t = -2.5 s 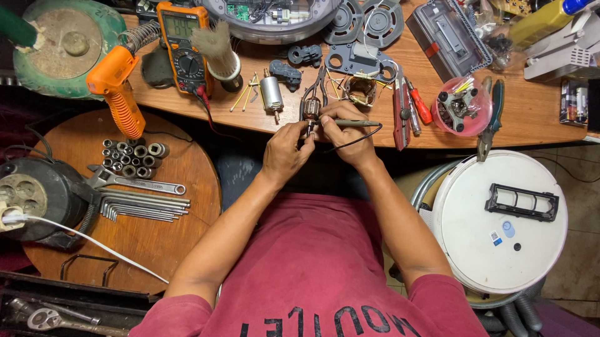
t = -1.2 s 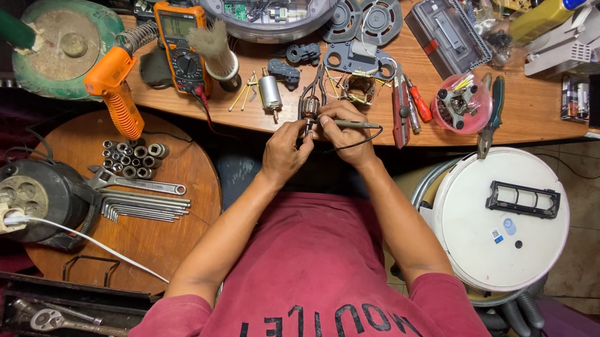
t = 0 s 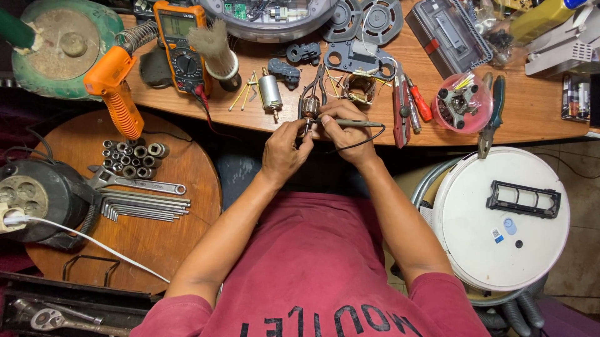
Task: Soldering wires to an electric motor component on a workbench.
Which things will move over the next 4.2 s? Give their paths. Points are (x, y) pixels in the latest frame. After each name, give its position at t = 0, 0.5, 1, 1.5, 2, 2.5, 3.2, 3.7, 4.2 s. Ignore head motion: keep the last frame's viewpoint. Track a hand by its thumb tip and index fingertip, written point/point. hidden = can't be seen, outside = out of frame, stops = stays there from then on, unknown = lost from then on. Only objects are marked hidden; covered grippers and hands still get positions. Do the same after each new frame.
right hand: (323, 116)/(320, 117) (322, 116)/(319, 117) (322, 116)/(319, 117) (324, 115)/(320, 117) (323, 117)/(320, 119) (322, 117)/(320, 118) (327, 110)/(322, 100) (318, 108)/(313, 99) (317, 112)/(312, 101)

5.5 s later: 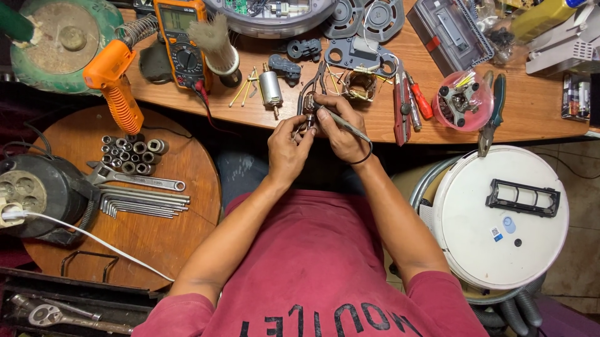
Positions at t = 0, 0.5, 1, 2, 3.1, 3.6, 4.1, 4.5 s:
right hand: (320, 109)/(316, 96) (322, 111)/(321, 117) stops

